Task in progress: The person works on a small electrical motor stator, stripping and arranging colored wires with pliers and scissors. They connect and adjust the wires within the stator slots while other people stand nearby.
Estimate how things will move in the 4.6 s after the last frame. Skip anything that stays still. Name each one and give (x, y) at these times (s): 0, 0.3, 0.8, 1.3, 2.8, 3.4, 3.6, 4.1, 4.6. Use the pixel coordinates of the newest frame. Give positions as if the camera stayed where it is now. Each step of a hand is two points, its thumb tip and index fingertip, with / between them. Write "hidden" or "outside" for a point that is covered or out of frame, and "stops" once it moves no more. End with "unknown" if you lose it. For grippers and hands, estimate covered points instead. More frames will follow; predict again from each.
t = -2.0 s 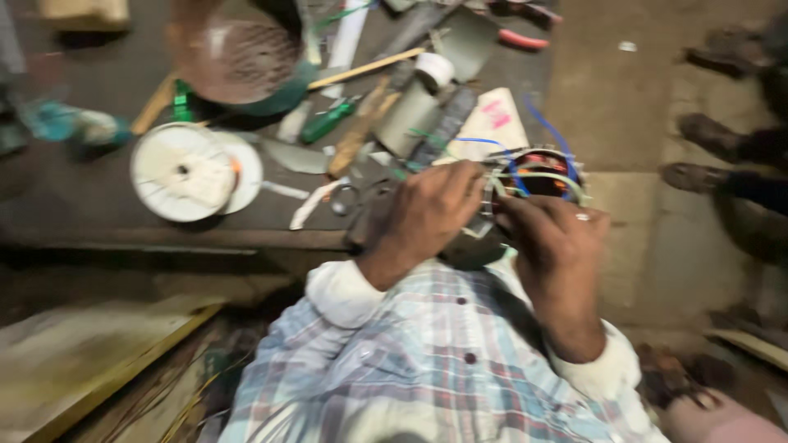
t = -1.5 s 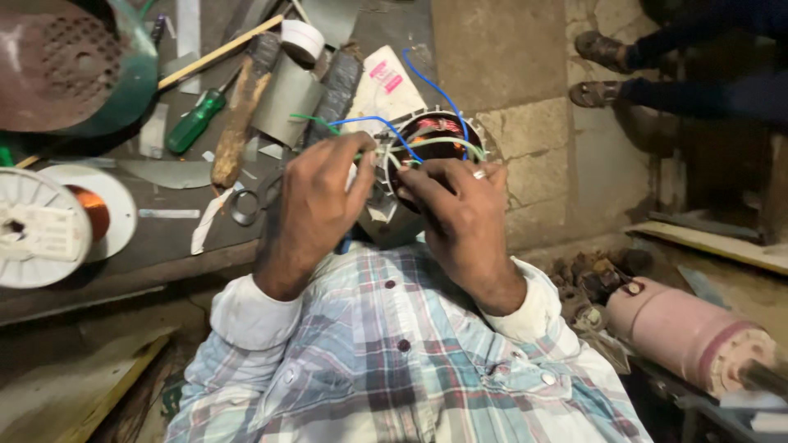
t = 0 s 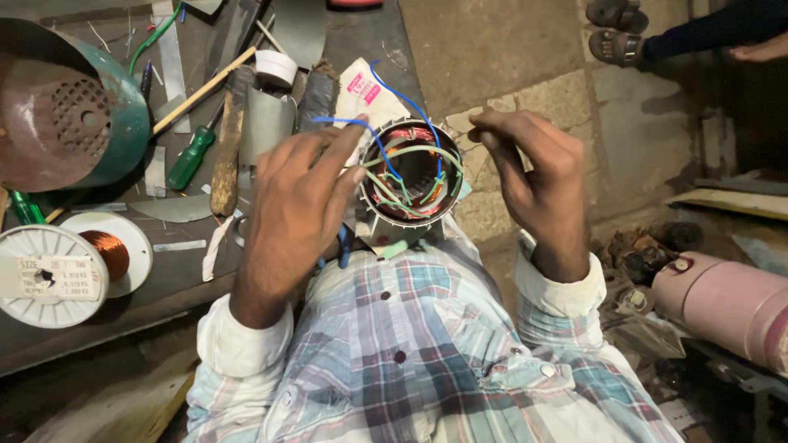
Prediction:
left hand: (359, 178)/(357, 126) (380, 163)/(379, 140) (374, 160)/(371, 134) (349, 166)/(357, 153) (355, 179)/(338, 177) (393, 159)/(403, 126) (391, 163)/(400, 129) (383, 156)/(402, 133) (386, 152)/(408, 127)
right hand: (484, 135)/(481, 118) (452, 157)/(451, 136) (434, 146)/(424, 124) (405, 163)/(392, 150) (449, 160)/(454, 145) (456, 164)/(454, 147) (453, 164)/(453, 146) (476, 157)/(465, 135) (456, 166)/(456, 153)

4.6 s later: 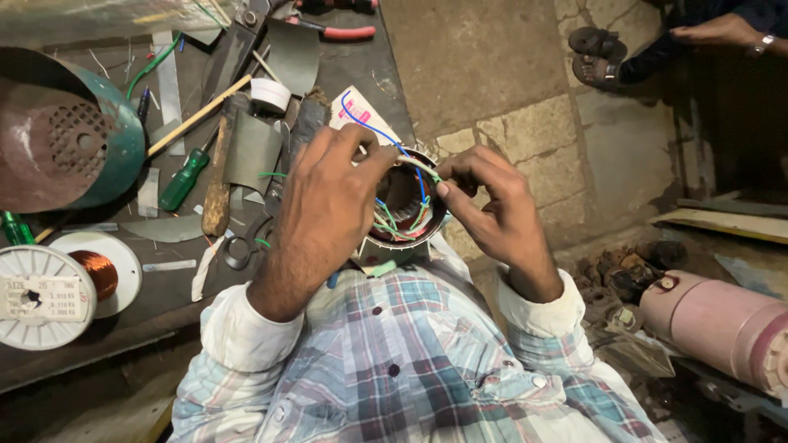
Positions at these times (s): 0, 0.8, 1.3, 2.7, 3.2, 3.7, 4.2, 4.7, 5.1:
left hand: (374, 175)/(395, 151) (421, 184)/(435, 163) (378, 182)/(379, 159) (343, 191)/(345, 183) (349, 192)/(354, 184) (339, 188)/(348, 182) (373, 206)/(367, 172) (377, 166)/(383, 144) (374, 174)/(388, 156)
right hand: (441, 188)/(441, 175) (441, 190)/(449, 175) (431, 173)/(436, 164) (403, 177)/(399, 162) (400, 183)/(387, 170) (400, 174)/(392, 158) (447, 190)/(449, 168) (435, 179)/(435, 164) (467, 175)/(463, 166)

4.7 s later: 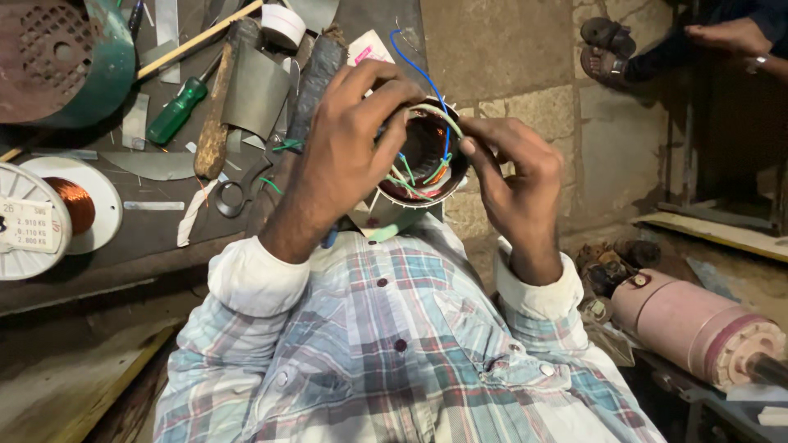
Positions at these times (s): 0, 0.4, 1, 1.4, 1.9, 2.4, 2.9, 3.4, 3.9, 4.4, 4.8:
motor stator with colored lead wires: (416, 154) (417, 158) (418, 152) (423, 149) (433, 149) (427, 142) (416, 142) (424, 144) (426, 143) (422, 141) (428, 146)
left hand: (404, 116)/(416, 90) (399, 126)/(419, 105) (397, 122)/(419, 98) (409, 131)/(452, 97) (414, 126)/(431, 91) (462, 165)/(451, 153) (439, 144)/(440, 117) (428, 124)/(441, 87) (425, 113)/(442, 90) (420, 108)/(440, 81) (426, 112)/(448, 83)
right hand: (464, 140)/(466, 122) (498, 139)/(496, 130) (459, 138)/(465, 135) (467, 135)/(465, 131) (493, 111)/(491, 99) (474, 133)/(479, 127) (453, 136)/(460, 130) (457, 142)/(465, 135) (450, 134)/(454, 127) stops

